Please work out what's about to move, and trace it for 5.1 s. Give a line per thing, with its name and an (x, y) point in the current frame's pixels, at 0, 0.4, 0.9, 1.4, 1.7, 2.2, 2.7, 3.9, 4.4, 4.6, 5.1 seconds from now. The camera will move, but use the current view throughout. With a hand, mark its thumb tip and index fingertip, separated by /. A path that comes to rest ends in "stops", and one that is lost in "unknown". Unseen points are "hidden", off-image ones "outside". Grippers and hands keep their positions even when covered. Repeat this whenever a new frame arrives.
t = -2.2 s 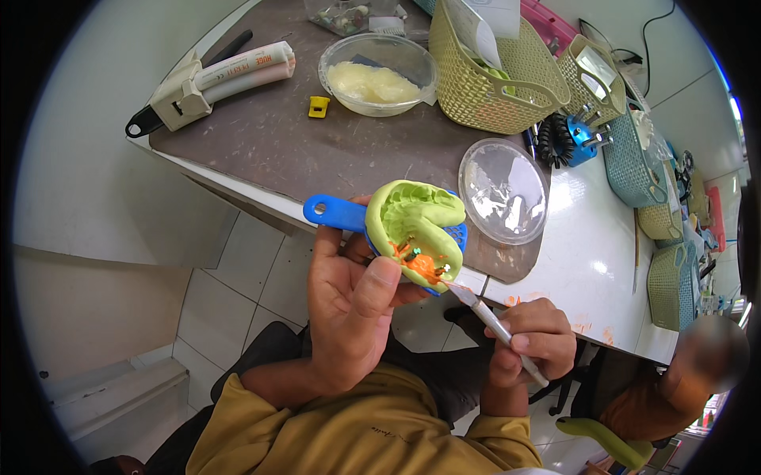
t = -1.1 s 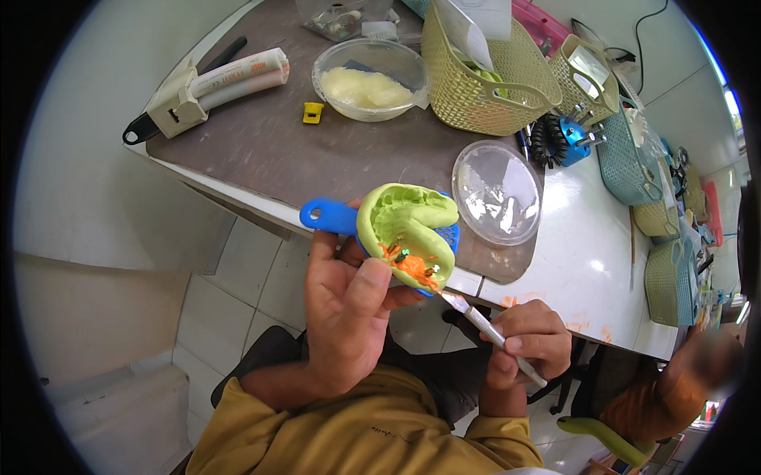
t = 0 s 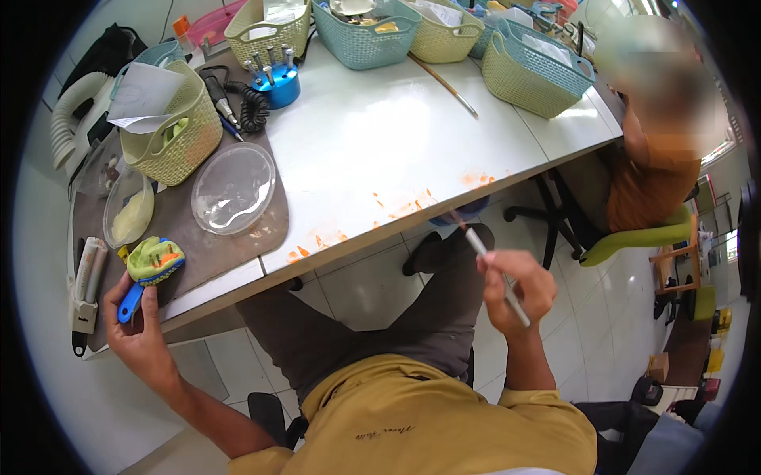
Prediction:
silver craft knife: (490, 266) (504, 225) (508, 265) (532, 239) (537, 207) (425, 326) (408, 334) (337, 117) stops
white dual-cartridge dispenser gun: (87, 294) (87, 294) (87, 294) (87, 294) (87, 294) (87, 294) (87, 294) (69, 369) (227, 387) (364, 365) (471, 302)
left hand: (143, 287)/(128, 273) (144, 290)/(127, 276) (205, 358)/(176, 350) (293, 342)/(286, 319) (321, 335)/(323, 312) (358, 341)/(347, 309) (310, 363)/(296, 351) unknown
right hand: (488, 262)/(489, 252) (521, 227)/(507, 225) (504, 249)/(511, 238) (537, 228)/(540, 217) (555, 206)/(543, 197) (389, 337)/(381, 332) (354, 354)/(341, 348) (324, 350)/(296, 343) (283, 391)/(240, 352) (363, 354)/(361, 315) (408, 324)/(417, 279)

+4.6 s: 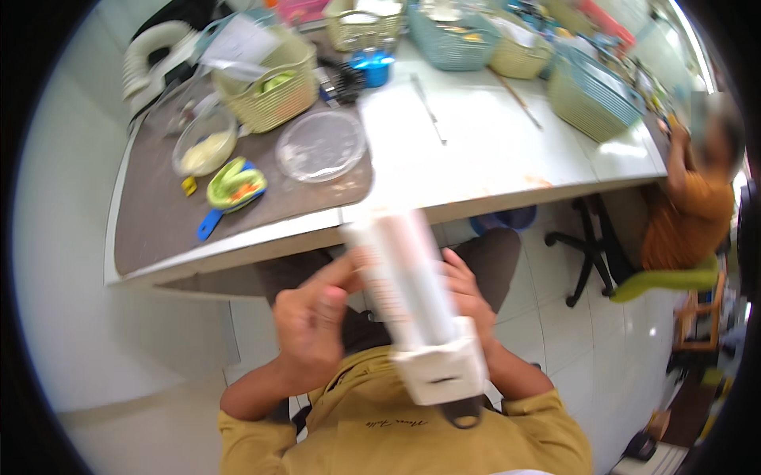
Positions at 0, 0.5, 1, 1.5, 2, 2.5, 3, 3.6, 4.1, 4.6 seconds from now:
white dual-cartridge dispenser gun: (422, 327) (527, 288) (503, 286) (377, 344) (406, 373) (425, 346) (411, 368) (391, 392) (352, 398) (384, 399)
left hand: (345, 289)/(360, 250) (314, 277)/(305, 249) (164, 167)/(158, 142) (153, 156)/(148, 135) (119, 265)/(110, 238) (124, 159)/(117, 154) (147, 105)/(141, 110) (161, 95)/(155, 96) (159, 117)/(148, 126) (131, 117)/(124, 112)
right hand: (417, 323)/(427, 279) (460, 305)/(476, 264) (428, 295)/(437, 260) (355, 353)/(357, 325) (351, 373)/(381, 337) (371, 353)/(395, 317) (354, 375)/(371, 342) (343, 398)/(352, 371) (328, 410)/(331, 388) (358, 406)/(373, 385)

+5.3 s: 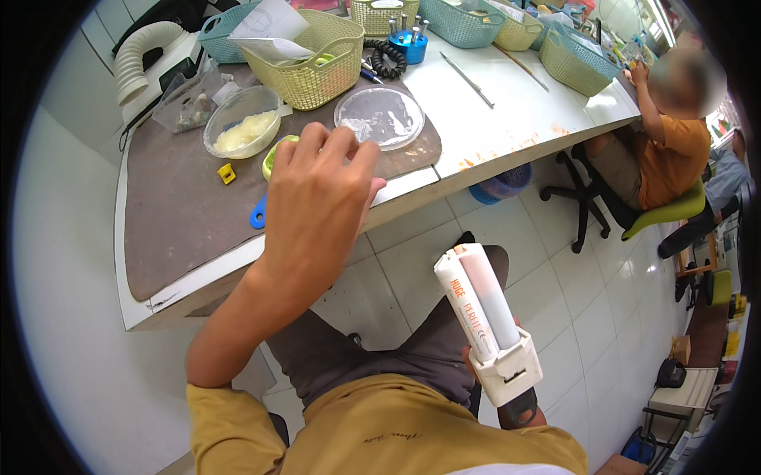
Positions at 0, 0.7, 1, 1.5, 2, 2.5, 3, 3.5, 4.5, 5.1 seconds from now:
white dual-cartridge dispenser gun: (491, 332) (550, 299) (521, 304) (460, 333) (372, 338) (366, 335) (366, 338) (361, 337) (385, 343) (360, 336)
left hand: (373, 186)/(367, 163) (397, 265)/(409, 238) (367, 260)/(358, 226) (295, 290)/(260, 254) (285, 285)/(321, 263) (283, 275)/(320, 260) (278, 275)/(316, 260) (275, 273)/(317, 261) unknown
right hand: (455, 348)/(479, 322) (510, 316)/(524, 279) (484, 330)/(491, 292) (429, 348)/(430, 319) (368, 355)/(371, 328) (361, 364)/(365, 332) (362, 365)/(362, 333) (354, 366)/(355, 331) (354, 367)/(358, 334) (353, 385)/(355, 350)

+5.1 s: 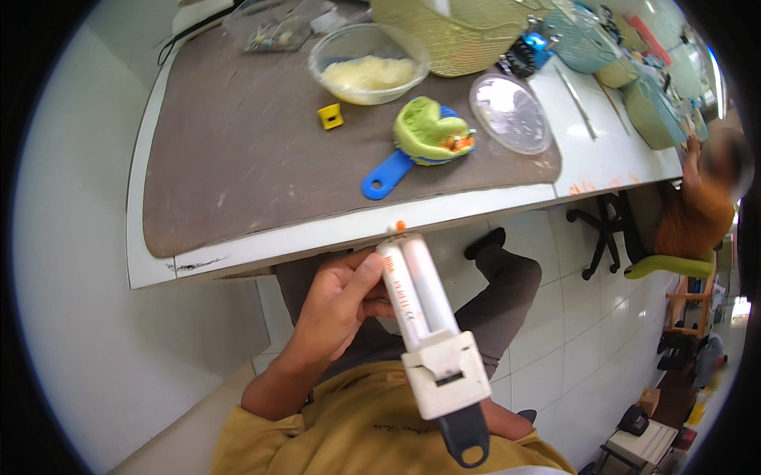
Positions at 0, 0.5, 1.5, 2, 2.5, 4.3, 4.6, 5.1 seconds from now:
green dental impression in blue tray: (430, 134) (430, 134) (430, 134) (424, 133) (406, 157) hidden (369, 314) (370, 314)
silver craft knife: (577, 103) (577, 103) (655, 187) (581, 273) (556, 277) (454, 275) (460, 267) (452, 273)
white dual-cartridge dispenser gun: (430, 332) (197, 363) (174, 144) stops
left hand: (371, 257)/(404, 265) (132, 416)/(119, 269) (253, 107)/(232, 54) (432, 160)/(390, 98) (405, 205)/(364, 89) unknown
right hand: (405, 382)/(413, 345) (565, 230)/(585, 176) (649, 186)/(646, 154) (584, 278)/(586, 245) (557, 282)/(551, 263) (452, 281)/(445, 266) (454, 272)/(450, 257) (452, 280)/(445, 269)

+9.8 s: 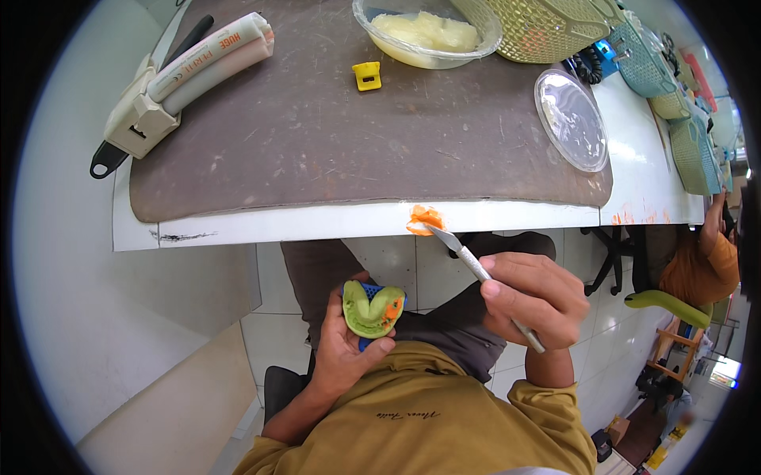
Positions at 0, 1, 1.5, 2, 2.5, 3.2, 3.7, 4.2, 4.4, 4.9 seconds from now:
silver craft knife: (487, 283) (489, 280) (467, 274) (462, 282) (472, 284) (498, 285) (505, 275) (494, 276) stops
right hand: (481, 281)/(483, 278) (484, 281)/(488, 275) (465, 275)/(470, 273) (458, 285)/(461, 284) (474, 293)/(474, 278) (490, 287)/(497, 275) (494, 275)/(500, 262) (488, 278)/(490, 269) (494, 276)/(498, 267) (490, 271)/(489, 264)

